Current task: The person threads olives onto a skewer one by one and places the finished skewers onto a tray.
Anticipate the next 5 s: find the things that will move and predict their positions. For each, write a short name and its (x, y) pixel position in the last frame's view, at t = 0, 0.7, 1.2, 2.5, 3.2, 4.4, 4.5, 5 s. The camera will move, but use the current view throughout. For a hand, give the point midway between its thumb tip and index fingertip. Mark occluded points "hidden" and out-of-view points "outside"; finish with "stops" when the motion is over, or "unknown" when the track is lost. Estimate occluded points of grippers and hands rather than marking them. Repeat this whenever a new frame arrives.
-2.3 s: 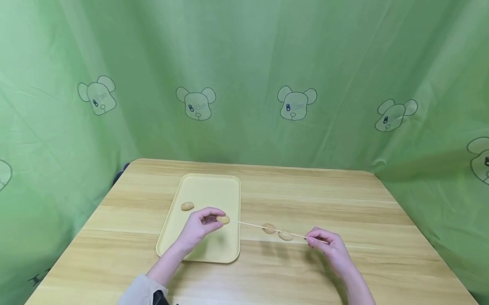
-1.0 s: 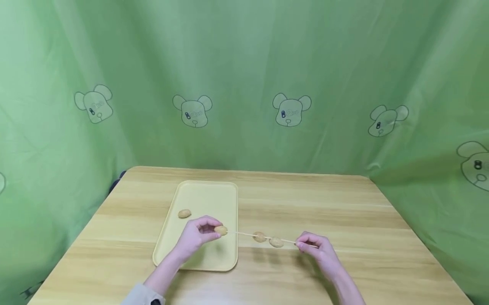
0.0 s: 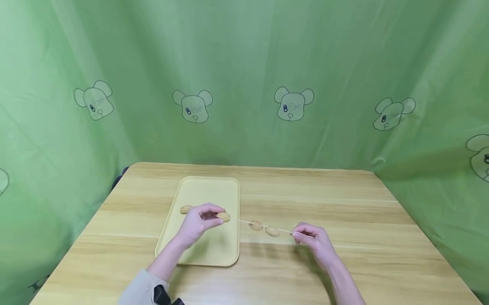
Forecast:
wooden skewer with olives: (266, 226) (264, 221) (262, 220) (259, 222) (260, 222) (276, 217) stops
yellow-brown olive: (224, 217) (223, 212) (226, 213) (231, 217) (232, 218) (251, 208) stops
left hand: (236, 215) (235, 210) (238, 211) (242, 215) (244, 215) (203, 196) (202, 194) (201, 201)
right hand: (303, 234) (302, 228) (301, 227) (297, 229) (298, 228) (313, 228) stops

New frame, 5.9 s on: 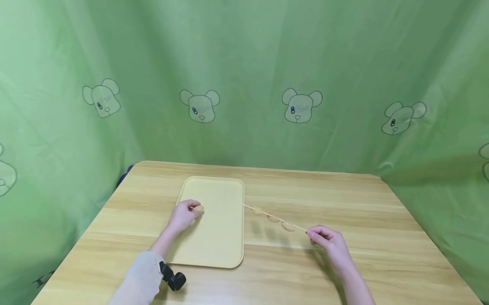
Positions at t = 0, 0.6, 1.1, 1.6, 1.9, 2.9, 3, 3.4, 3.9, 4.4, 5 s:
wooden skewer with olives: (281, 219) (281, 219) (281, 220) (278, 218) (276, 220) (273, 219) (272, 217) (268, 216) (268, 217) (268, 220) (256, 231)
yellow-brown olive: (257, 211) (257, 210) (256, 214) (252, 211) (250, 215) (247, 214) (246, 213) (240, 210) (241, 211) (241, 214) (234, 214)
yellow-brown olive: (198, 209) (216, 203) (221, 206) (224, 208) (224, 209) (226, 209) (226, 207) (226, 207) (227, 208) (228, 209) (223, 206)
left hand: (214, 206) (231, 202) (235, 205) (237, 208) (237, 208) (239, 207) (239, 206) (237, 207) (239, 208) (240, 210) (233, 202)
right hand: (319, 231) (318, 230) (321, 229) (318, 226) (316, 227) (313, 225) (312, 224) (306, 221) (307, 223) (305, 229) (292, 250)

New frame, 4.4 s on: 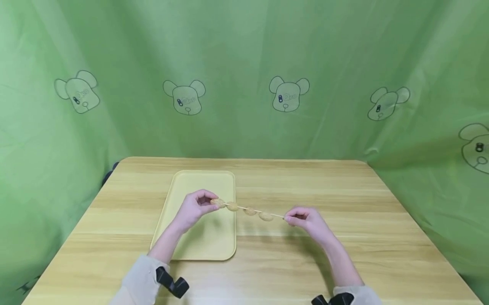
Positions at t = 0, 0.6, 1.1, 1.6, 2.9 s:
wooden skewer with olives: (259, 212) (248, 223) (245, 204) (225, 207) (199, 217)
yellow-brown olive: (232, 207) (225, 208) (232, 181) (217, 185) (201, 195)
yellow-brown olive: (218, 202) (213, 199) (225, 168) (214, 175) (200, 185)
left hand: (230, 203) (223, 196) (195, 195) (169, 221) (172, 237)
right hand: (296, 218) (284, 240) (271, 232) (243, 226) (209, 233)

